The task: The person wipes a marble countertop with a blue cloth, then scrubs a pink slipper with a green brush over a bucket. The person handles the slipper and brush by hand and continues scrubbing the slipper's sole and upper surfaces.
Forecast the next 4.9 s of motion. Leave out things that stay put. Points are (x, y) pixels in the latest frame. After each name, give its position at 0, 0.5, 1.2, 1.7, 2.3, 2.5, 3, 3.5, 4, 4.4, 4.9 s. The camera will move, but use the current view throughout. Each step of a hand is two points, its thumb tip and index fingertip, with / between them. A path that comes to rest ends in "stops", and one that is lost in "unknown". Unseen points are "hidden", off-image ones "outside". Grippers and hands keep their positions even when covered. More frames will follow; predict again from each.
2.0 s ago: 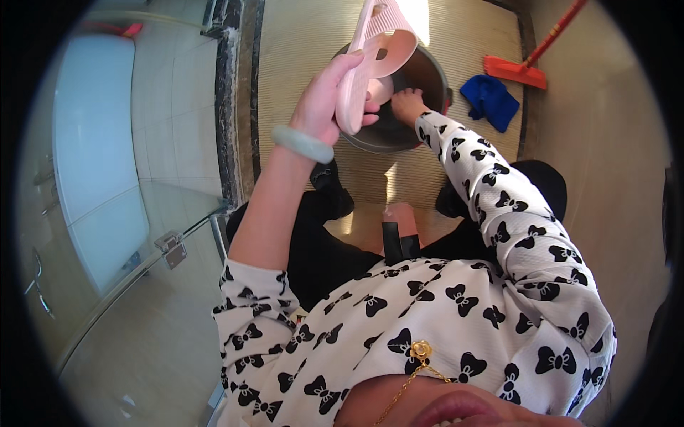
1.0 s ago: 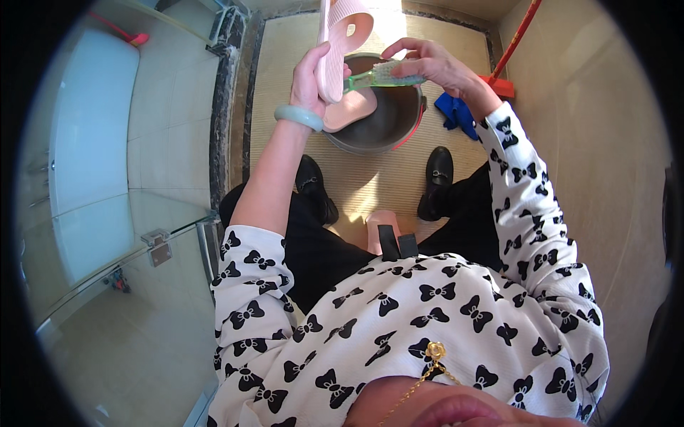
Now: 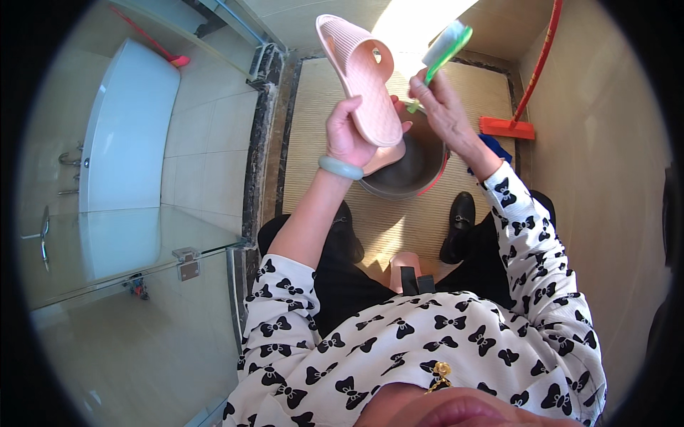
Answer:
pink slipper: (360, 77) (364, 68) (361, 79) (367, 78) (367, 85) (364, 86) (378, 90) (369, 101) (357, 109) (349, 103) (362, 102)
green scrub brush: (439, 59) (355, 92) (391, 63) (377, 77) (384, 74) (411, 57) (429, 40) (414, 54) (397, 66) (374, 85) (389, 58)
left hand: (354, 96)/(382, 83) (370, 114)/(355, 83) (371, 117)/(335, 84) (364, 120)/(326, 66) (364, 123)/(329, 70) (366, 123)/(324, 73) (386, 128)/(344, 89) (382, 127)/(342, 83) (364, 129)/(333, 83) (367, 122)/(323, 88) (367, 103)/(365, 91)
right hand: (411, 81)/(408, 78) (393, 114)/(374, 85) (412, 94)/(399, 69) (409, 94)/(397, 71) (406, 103)/(393, 83) (424, 80)/(419, 62) (424, 67)/(437, 55) (404, 81)/(420, 65) (404, 95)/(397, 64) (399, 111)/(386, 83) (409, 84)/(401, 61)

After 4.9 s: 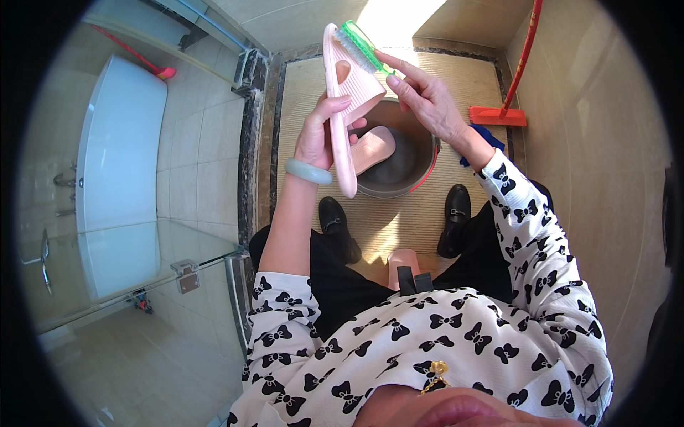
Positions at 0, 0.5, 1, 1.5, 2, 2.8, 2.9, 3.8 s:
pink slipper: (346, 101) (349, 103) (357, 105) (338, 103) (346, 110) (352, 118) (353, 118) (340, 100)
green scrub brush: (370, 54) (372, 50) (380, 37) (385, 36) (362, 66) (348, 73) (346, 76) (378, 64)
left hand: (350, 103)/(349, 90) (344, 103)/(360, 95) (357, 109)/(348, 85) (318, 95)/(350, 90) (318, 90)/(341, 77) (345, 109)/(335, 78) (345, 108)/(335, 78) (294, 85)/(298, 79)
right hand: (393, 79)/(383, 56) (397, 72)/(387, 47) (401, 67)/(391, 38) (404, 65)/(395, 42) (385, 93)/(371, 66) (379, 97)/(360, 71) (380, 96)/(362, 68) (384, 86)/(380, 67)

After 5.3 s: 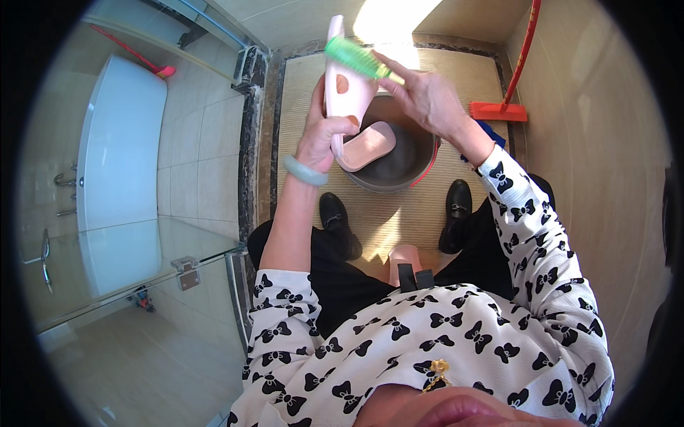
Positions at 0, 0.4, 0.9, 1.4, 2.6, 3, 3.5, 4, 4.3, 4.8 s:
pink slipper: (344, 91) (342, 94) (351, 90) (330, 88) (322, 89) (346, 91) (341, 114) (347, 112) (356, 124) (353, 123)
green scrub brush: (363, 61) (352, 73) (369, 49) (369, 49) (352, 68) (366, 54) (341, 86) (352, 64) (379, 36) (355, 75)
left hand: (353, 127)/(341, 73) (356, 132)/(338, 73) (358, 134)/(339, 73) (344, 108)/(331, 74) (281, 85)/(318, 66) (310, 90)/(339, 76) (354, 108)/(349, 82) (360, 121)/(351, 86) (339, 110)/(363, 98) (330, 113)/(361, 98)
right hand: (379, 87)/(374, 50) (381, 92)/(370, 57) (383, 74)/(383, 49) (376, 85)/(377, 51) (369, 101)/(364, 62) (378, 84)/(379, 78) (370, 105)/(357, 74) (384, 85)/(370, 59) (397, 70)/(388, 47) (392, 83)/(376, 59)

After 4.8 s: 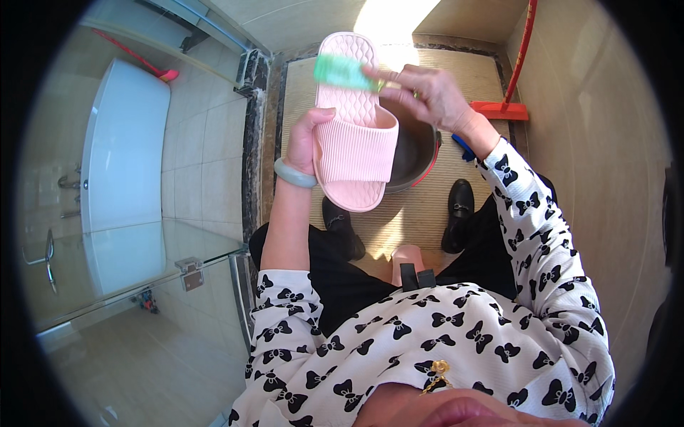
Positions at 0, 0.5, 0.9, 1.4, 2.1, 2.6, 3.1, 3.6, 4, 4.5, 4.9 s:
pink slipper: (354, 123) (342, 113) (325, 111) (330, 116) (359, 93) (326, 108) (343, 117) (353, 117) (356, 115) (364, 110) (364, 118)
green scrub brush: (355, 75) (370, 42) (356, 75) (367, 66) (375, 50) (333, 120) (358, 79) (392, 51) (392, 46) (416, 43) (379, 54)
left hand: (331, 113)/(362, 98) (363, 115)/(347, 85) (344, 125)/(307, 87) (346, 127)/(325, 82) (337, 103)/(324, 92) (302, 103)/(327, 107) (318, 102)/(334, 108) (323, 103)/(323, 102) (327, 103)/(322, 97) (337, 102)/(331, 94) (390, 141)/(331, 89)
right hand: (391, 82)/(375, 59) (394, 75)/(385, 48) (382, 95)/(371, 70) (382, 89)/(382, 63) (379, 91)/(382, 91) (369, 126)/(350, 97) (383, 96)/(369, 75) (403, 73)/(397, 51) (400, 70)/(398, 49) (398, 66)/(401, 67) (375, 84)/(383, 79)

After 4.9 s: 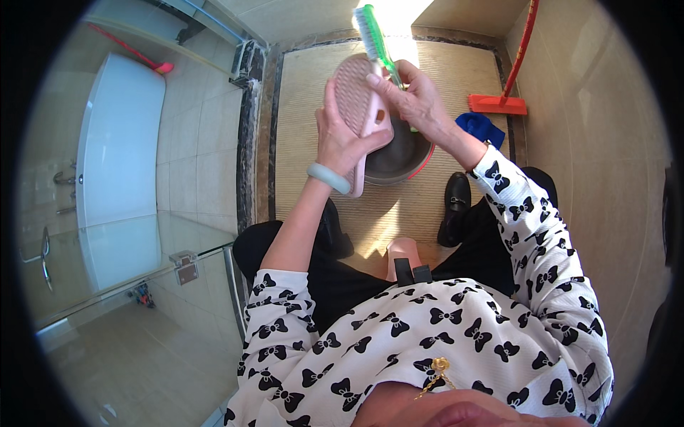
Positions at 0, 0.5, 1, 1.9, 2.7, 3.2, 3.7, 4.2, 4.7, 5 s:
pink slipper: (361, 112) (351, 122) (365, 134) (358, 128) (332, 113) (332, 112) (326, 106) (321, 110) (324, 110) (345, 109)
green scrub brush: (378, 48) (382, 37) (355, 66) (378, 56) (378, 64) (351, 78) (357, 77) (369, 80) (360, 76) (366, 66)
left hand: (388, 136)/(328, 82) (364, 124)/(345, 84) (355, 117)/(364, 95) (349, 120)/(349, 92) (293, 92)/(300, 79) (293, 89)/(305, 75) (285, 92)/(290, 78) (278, 97)/(284, 83) (293, 94)/(298, 80) (308, 89)/(316, 76)
right hand: (374, 78)/(382, 73) (396, 65)/(386, 32) (375, 86)/(365, 56) (388, 78)/(382, 49) (382, 89)/(380, 64) (376, 99)/(365, 71) (374, 94)/(370, 79) (377, 93)/(376, 74) (376, 98)/(373, 70) (369, 90)/(384, 66)

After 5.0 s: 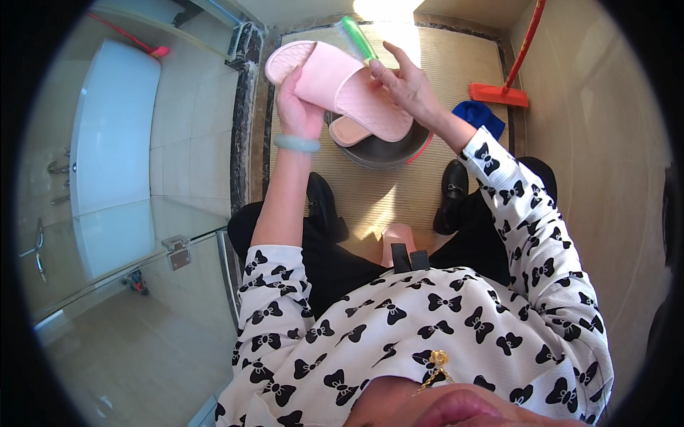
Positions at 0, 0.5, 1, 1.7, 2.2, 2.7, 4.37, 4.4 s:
pink slipper: (339, 89) (388, 73) (373, 83) (382, 104) (376, 111) stops
pink slipper: (351, 130) (363, 120) (361, 124) (299, 70) (334, 66) (354, 78) (318, 88) (320, 87)
green scrub brush: (362, 46) (429, 44) (414, 57) (404, 75) (345, 67) (386, 29) (343, 53) (348, 46)
left hand: (301, 68)/(311, 56) (379, 126)/(360, 96) (357, 144)/(352, 120) (314, 106)/(276, 93) (345, 112)/(300, 78) (357, 119)/(322, 78) (312, 90)/(312, 57) (312, 92)/(311, 57)
right hand: (364, 70)/(380, 47) (399, 57)/(412, 55) (394, 68)/(401, 70) (395, 83)/(396, 80) (374, 86)/(361, 56) (390, 48)/(391, 30) (366, 74)/(356, 48) (372, 67)/(366, 42)

